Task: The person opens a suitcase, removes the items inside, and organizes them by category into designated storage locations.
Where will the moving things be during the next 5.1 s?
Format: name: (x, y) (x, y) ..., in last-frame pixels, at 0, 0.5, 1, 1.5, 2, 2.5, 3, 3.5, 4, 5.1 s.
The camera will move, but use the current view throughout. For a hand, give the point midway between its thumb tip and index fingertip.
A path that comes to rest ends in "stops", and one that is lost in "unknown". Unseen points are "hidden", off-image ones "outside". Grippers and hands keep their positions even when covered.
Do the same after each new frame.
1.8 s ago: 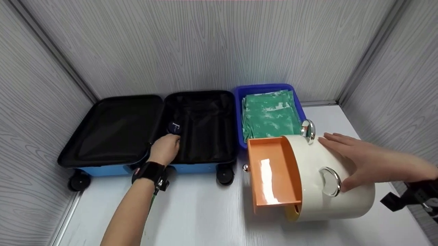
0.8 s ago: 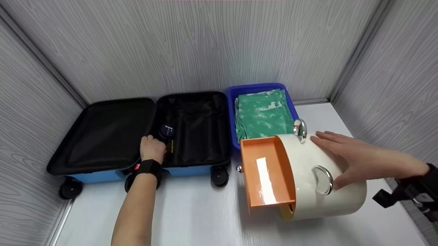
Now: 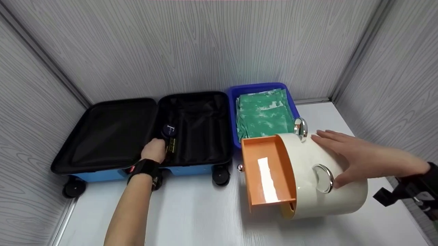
pink nail polish bottle: hidden hidden hidden (214, 128) (268, 155) (273, 178) (273, 169) (268, 167) (268, 167) hidden
orange drawer: (267, 172) (267, 172) (267, 172) (267, 172) (267, 172) (267, 172) (267, 172) (267, 172) (267, 172) (281, 171)
left hand: (161, 149) (162, 150) (166, 146) (213, 123) (265, 153) (267, 173) (270, 166) (254, 141) (239, 163) (271, 162)

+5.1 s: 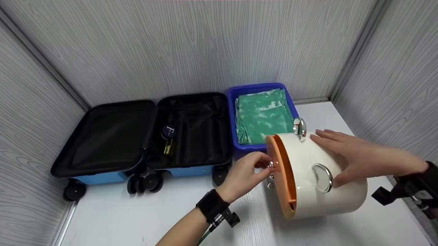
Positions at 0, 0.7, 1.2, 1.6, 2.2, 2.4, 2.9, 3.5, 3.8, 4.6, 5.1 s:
yellow drawer: (285, 210) (285, 210) (280, 186) (276, 180) (261, 177) stops
left hand: (270, 162) (276, 164) (272, 173) (266, 173) (237, 175) (234, 175) (207, 157) (174, 136) (170, 135) (171, 146) (167, 148)

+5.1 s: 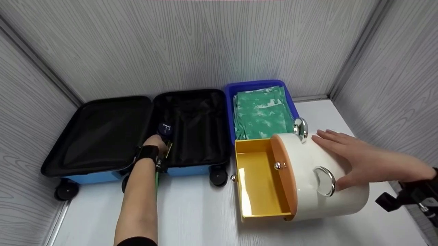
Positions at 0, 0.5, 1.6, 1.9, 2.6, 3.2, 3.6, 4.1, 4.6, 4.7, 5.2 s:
black and gold lipstick: (168, 148) (201, 130) (266, 179) (266, 181) (265, 183) (265, 183) (265, 183) hidden hidden hidden hidden
yellow drawer: (260, 178) (260, 178) (260, 178) (260, 178) (260, 178) (261, 180) (267, 181) (276, 181) (280, 185) stops
left hand: (163, 146) (196, 126) (254, 175) (254, 176) (236, 154) (235, 177) (249, 179) (266, 176) (271, 174) (271, 174) (262, 163)

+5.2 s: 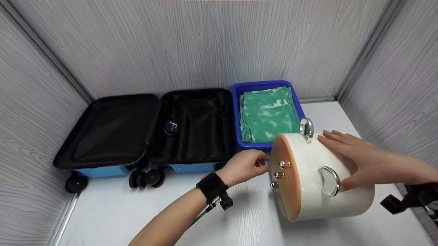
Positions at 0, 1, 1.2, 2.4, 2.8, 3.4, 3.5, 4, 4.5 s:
gray-green drawer: (278, 191) (277, 189) (277, 189) (260, 185) stops
left hand: (267, 162) (270, 184) (269, 183) (234, 182) (220, 160) (184, 128) (182, 134) (189, 164) (189, 170)

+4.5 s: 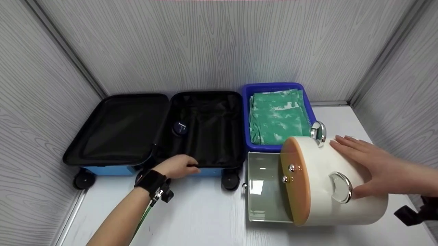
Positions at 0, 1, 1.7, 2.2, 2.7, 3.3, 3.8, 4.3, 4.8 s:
round dark blue cosmetic jar: (179, 128) (179, 128) (181, 129) (180, 131) (185, 134) (193, 138) (238, 140) (269, 176) (271, 188)
left hand: (197, 168) (182, 130) (182, 132) (181, 133) (176, 146) (192, 136) (236, 136) (265, 173) (264, 185)

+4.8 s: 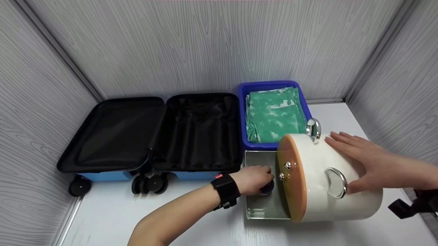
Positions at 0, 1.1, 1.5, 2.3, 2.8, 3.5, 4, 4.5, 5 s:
gray-green drawer: (265, 195) (265, 195) (265, 195) (265, 186) (271, 188) (280, 189) (283, 191) stops
left hand: (261, 183) (263, 179) (236, 178) (239, 182) (253, 184) (273, 183) (278, 183) (275, 175) (241, 154)

